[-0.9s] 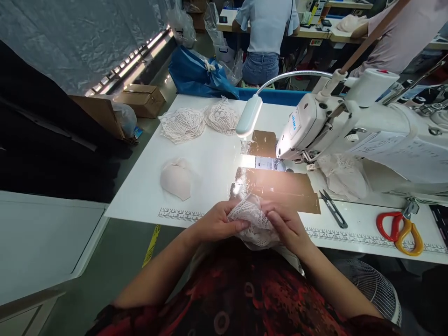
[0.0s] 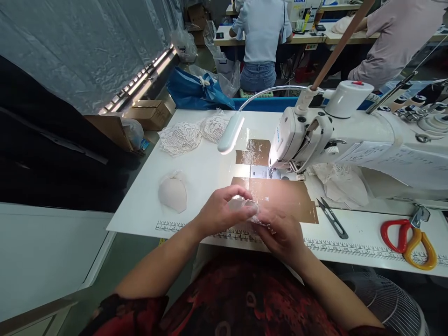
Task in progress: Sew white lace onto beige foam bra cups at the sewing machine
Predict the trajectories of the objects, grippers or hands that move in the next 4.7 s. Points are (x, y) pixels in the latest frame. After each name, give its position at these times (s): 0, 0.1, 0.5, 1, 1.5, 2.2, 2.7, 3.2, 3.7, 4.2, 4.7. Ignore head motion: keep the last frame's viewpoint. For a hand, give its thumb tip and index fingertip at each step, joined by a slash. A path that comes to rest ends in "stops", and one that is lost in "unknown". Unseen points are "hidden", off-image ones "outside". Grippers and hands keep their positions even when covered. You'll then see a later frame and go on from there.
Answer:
beige bra cup with white lace: (248, 211) (251, 214) (252, 215) (252, 219) (250, 223) (248, 222) (248, 223) (247, 224) (247, 228) stops
left hand: (254, 208)/(250, 201) (259, 208)/(251, 210) (257, 208)/(253, 212) (258, 209)/(254, 214) (254, 206)/(253, 212) (254, 212)/(253, 211) (252, 214)/(253, 212) (252, 211)/(248, 211) (257, 212)/(251, 214) stops

